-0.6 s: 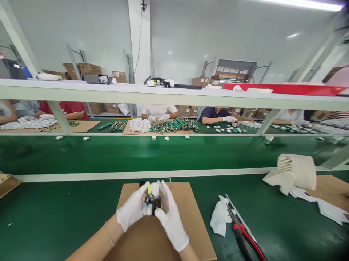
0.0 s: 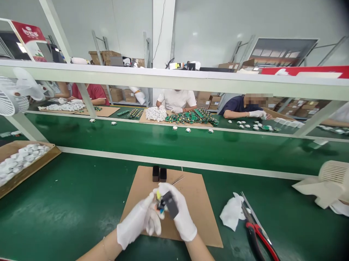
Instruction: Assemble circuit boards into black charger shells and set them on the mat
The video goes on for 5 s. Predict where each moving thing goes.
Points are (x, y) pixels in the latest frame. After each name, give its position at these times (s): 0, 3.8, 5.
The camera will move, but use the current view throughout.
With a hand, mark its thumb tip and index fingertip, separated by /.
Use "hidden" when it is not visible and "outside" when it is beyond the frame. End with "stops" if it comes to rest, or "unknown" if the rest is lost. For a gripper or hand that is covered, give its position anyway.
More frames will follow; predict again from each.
circuit board with yellow transformer and plug cap: (164, 203) hidden (171, 205)
black charger shell: (156, 173) (158, 196) (157, 197)
left hand: (153, 190)/(158, 206) (160, 211)/(162, 166) (158, 204)/(161, 170)

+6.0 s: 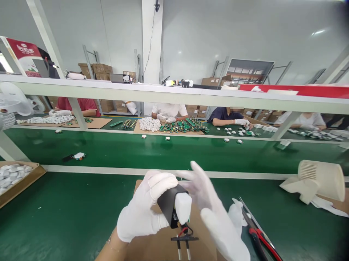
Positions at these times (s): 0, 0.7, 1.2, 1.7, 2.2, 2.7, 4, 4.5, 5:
circuit board with yellow transformer and plug cap: (183, 210) (130, 196) (107, 190) (121, 188) (133, 186) (174, 203) (181, 215) (185, 219) (187, 222)
black charger shell: (171, 204) (152, 172) (115, 178) (108, 188) (131, 182) (172, 198) (179, 206) (186, 206) (185, 208)
left hand: (177, 211)/(178, 184) (143, 160)/(151, 163) (125, 181)/(110, 170) (109, 191)/(110, 180) (132, 184)/(128, 164) (159, 197)/(174, 179) (172, 203)/(186, 188) (177, 207)/(186, 192) (178, 209)/(190, 194)
right hand: (205, 212)/(193, 167) (225, 179)/(201, 160) (237, 188)/(215, 169) (237, 190)/(215, 177) (198, 183)/(182, 174) (179, 192)/(172, 200) (183, 205)/(184, 202) (174, 203)/(166, 174) (175, 202)/(165, 184)

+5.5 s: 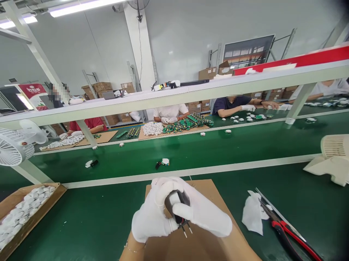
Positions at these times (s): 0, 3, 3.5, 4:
black charger shell: (177, 205) (172, 158) stops
circuit board with yellow transformer and plug cap: (91, 164) (130, 151) (177, 179) (191, 221)
left hand: (179, 212)/(183, 193) (124, 150)/(127, 149) (168, 177)/(168, 161) (165, 190)/(176, 198)

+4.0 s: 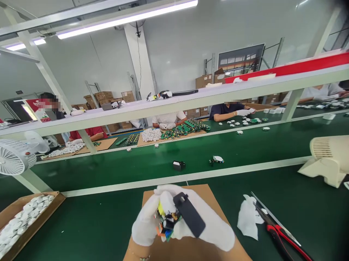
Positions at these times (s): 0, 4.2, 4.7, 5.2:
circuit board with yellow transformer and plug cap: (171, 217) (156, 204) (158, 204) hidden
left hand: (157, 194)/(169, 201) (163, 213)/(159, 184) (164, 213)/(159, 184) (166, 212)/(162, 181)
right hand: (169, 219)/(161, 193) (180, 233)/(173, 196) (182, 226)/(177, 194) unknown

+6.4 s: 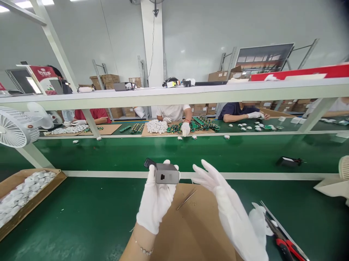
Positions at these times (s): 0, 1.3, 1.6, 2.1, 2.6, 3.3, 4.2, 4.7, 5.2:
black charger shell: (167, 175) (122, 192) (117, 189) (140, 187) (170, 183) (172, 185) (200, 239) stops
red and black needle-nose pliers: (285, 244) (285, 244) (285, 244) (285, 244) (285, 244) (285, 244) outside outside outside
left hand: (153, 167)/(161, 163) (122, 190)/(119, 182) (121, 192)/(116, 183) (130, 177)/(139, 173) (156, 173)/(166, 168) (180, 180)/(174, 167) (194, 243)/(211, 231) (194, 241)/(210, 234) (193, 241)/(209, 236)
right hand: (217, 184)/(205, 163) (248, 199)/(228, 165) (245, 199)/(227, 165) (209, 199)/(200, 170) (198, 198)/(190, 174) (192, 213)/(186, 198) outside outside outside

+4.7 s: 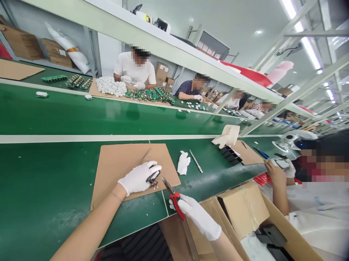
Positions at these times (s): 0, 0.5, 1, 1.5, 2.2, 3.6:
circuit board with yellow transformer and plug cap: (154, 183) (154, 183) (155, 186) (155, 185) (156, 186) (138, 226)
black charger shell: (153, 176) (153, 177) (155, 178) (155, 179) (155, 180) (139, 215)
red and black needle-nose pliers: (175, 197) (173, 195) (173, 197) (174, 195) (176, 191) (167, 214)
left hand: (149, 179)/(161, 171) (148, 179)/(160, 172) (150, 178)/(159, 175) (150, 181)/(161, 174) (151, 182)/(163, 172) (136, 208)/(142, 208)
right hand: (178, 199)/(169, 200) (175, 197)/(174, 205) (176, 201)/(174, 206) (177, 199)/(178, 206) (179, 194)/(180, 203) (168, 229)/(171, 229)

